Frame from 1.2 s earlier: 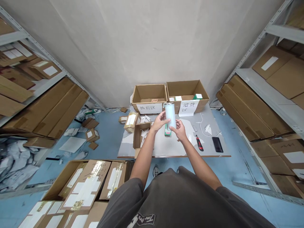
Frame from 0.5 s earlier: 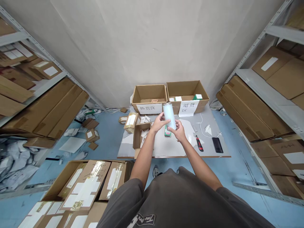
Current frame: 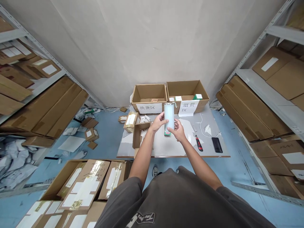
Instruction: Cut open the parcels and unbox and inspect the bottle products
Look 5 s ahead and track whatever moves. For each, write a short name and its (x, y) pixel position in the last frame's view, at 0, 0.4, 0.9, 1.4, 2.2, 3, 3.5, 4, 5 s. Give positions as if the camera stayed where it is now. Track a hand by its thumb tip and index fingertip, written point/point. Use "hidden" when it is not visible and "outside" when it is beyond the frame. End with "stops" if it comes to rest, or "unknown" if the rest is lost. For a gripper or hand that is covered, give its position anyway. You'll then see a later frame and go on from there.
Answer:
light blue bottle: (169, 117) (168, 116) (169, 117) (169, 119) (179, 123) (173, 120) (169, 126) (168, 130) (168, 133)
green and white product box: (167, 132) (167, 132) (167, 132) (167, 132) (168, 125) (168, 128) (166, 132) stops
left hand: (170, 120)/(170, 113) (169, 120)/(169, 111) (170, 120)/(167, 109) (170, 123)/(168, 110) (171, 126)/(167, 117) (167, 134)/(170, 131) (166, 137)/(168, 135) (162, 136)/(164, 131) (168, 136)/(169, 130)
right hand: (167, 128)/(172, 118) (167, 128)/(172, 117) (167, 129)/(173, 117) (171, 124)/(174, 115) (180, 119)/(183, 117) (173, 119)/(176, 115) (168, 126)/(171, 120) (167, 133)/(169, 126) (172, 134)/(172, 134)

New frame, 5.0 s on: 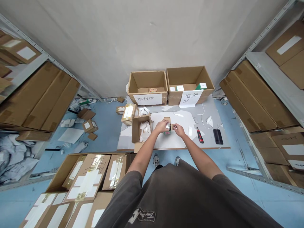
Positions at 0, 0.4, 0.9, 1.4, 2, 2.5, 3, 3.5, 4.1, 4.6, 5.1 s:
green and white product box: (167, 128) (168, 126) (168, 127) (168, 128) (168, 129) (168, 129) (169, 129) (168, 129) (167, 128) (170, 121) (171, 119)
left hand: (168, 129)/(169, 124) (170, 130)/(168, 125) (165, 127)/(166, 123) (168, 128)/(166, 123) (166, 131)/(168, 126) (165, 132)/(168, 129) (166, 132)/(168, 130) (168, 135)/(166, 122) (166, 133)/(165, 125) (168, 128)/(168, 118) (169, 125)/(169, 117)
right hand: (173, 127)/(173, 127) (172, 127)/(174, 128) (173, 127)/(175, 127) (173, 127)/(174, 125) (171, 131)/(172, 127) (171, 132)/(170, 129) (171, 132)/(170, 130) (169, 134)/(171, 123) (169, 132)/(169, 125) (171, 127)/(171, 119) (172, 125)/(172, 117)

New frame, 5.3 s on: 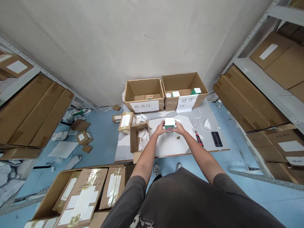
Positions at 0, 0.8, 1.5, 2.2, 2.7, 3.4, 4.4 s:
green and white product box: (170, 124) (178, 100) (188, 80) (186, 91) (186, 91) (186, 91) hidden
open cardboard box with packing paper: (140, 139) (140, 139) (140, 139) (140, 139) (140, 139) (140, 139) (146, 139)
left hand: (169, 131)/(167, 122) (177, 108)/(175, 99) (189, 84)/(186, 76) (181, 87)/(177, 76) (173, 86)/(170, 76) (139, 121)/(131, 112) (140, 160)/(140, 148)
right hand: (171, 130)/(171, 123) (178, 107)/(179, 100) (190, 84)/(191, 75) (183, 85)/(185, 74) (182, 85)/(184, 72) (149, 113)/(144, 100) (153, 154)/(149, 143)

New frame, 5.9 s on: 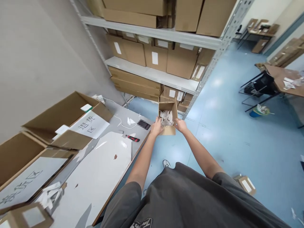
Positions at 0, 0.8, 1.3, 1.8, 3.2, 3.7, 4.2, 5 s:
open cardboard box with packing paper: (167, 117) (170, 138) stops
left hand: (163, 129)/(162, 119) (168, 125)/(166, 117) (153, 127)/(149, 119) (121, 154)/(109, 149) unknown
right hand: (176, 125)/(174, 121) (180, 122)/(180, 115) (165, 119)/(162, 111) (133, 137)/(126, 130) outside outside outside outside

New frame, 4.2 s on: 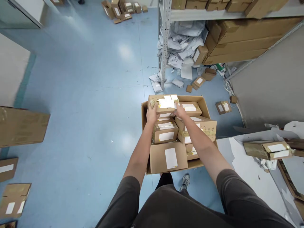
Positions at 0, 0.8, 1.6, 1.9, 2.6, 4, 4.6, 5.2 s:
taped cardboard parcel with white labels: (163, 104) (227, 122) outside (288, 219) (275, 211) (281, 219) outside outside
left hand: (159, 115)/(156, 103) (207, 136)/(211, 119) (277, 214)/(293, 206) (261, 203)/(277, 199) (261, 212)/(264, 194) (255, 214)/(269, 205) (272, 214)/(285, 212) (302, 221)/outside
right hand: (173, 114)/(176, 102) (229, 139)/(244, 126) outside outside (284, 218)/(290, 216) (257, 222)/(270, 220) outside outside

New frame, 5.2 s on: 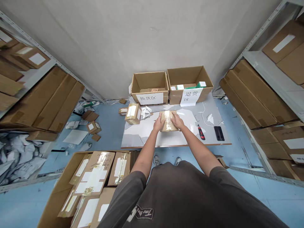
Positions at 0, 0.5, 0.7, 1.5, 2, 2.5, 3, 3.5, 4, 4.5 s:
taped cardboard parcel with white labels: (168, 121) (168, 117) (168, 116) (168, 129) (168, 121) (168, 121) (168, 121) (168, 121) (169, 124) (167, 121)
left hand: (165, 120)/(160, 113) (164, 126)/(163, 117) (163, 126)/(163, 118) (163, 124)/(161, 117) (165, 127)/(163, 121) (165, 128)/(163, 122) (165, 133)/(164, 127) (164, 134)/(161, 126) (163, 123)/(162, 119) (162, 121)/(160, 114)
right hand: (172, 118)/(173, 112) (172, 122)/(173, 116) (172, 123)/(173, 116) (173, 122)/(173, 116) (173, 124)/(172, 117) (173, 127)/(172, 121) (174, 133)/(173, 126) (174, 133)/(173, 126) (174, 120)/(174, 116) (171, 119)/(171, 114)

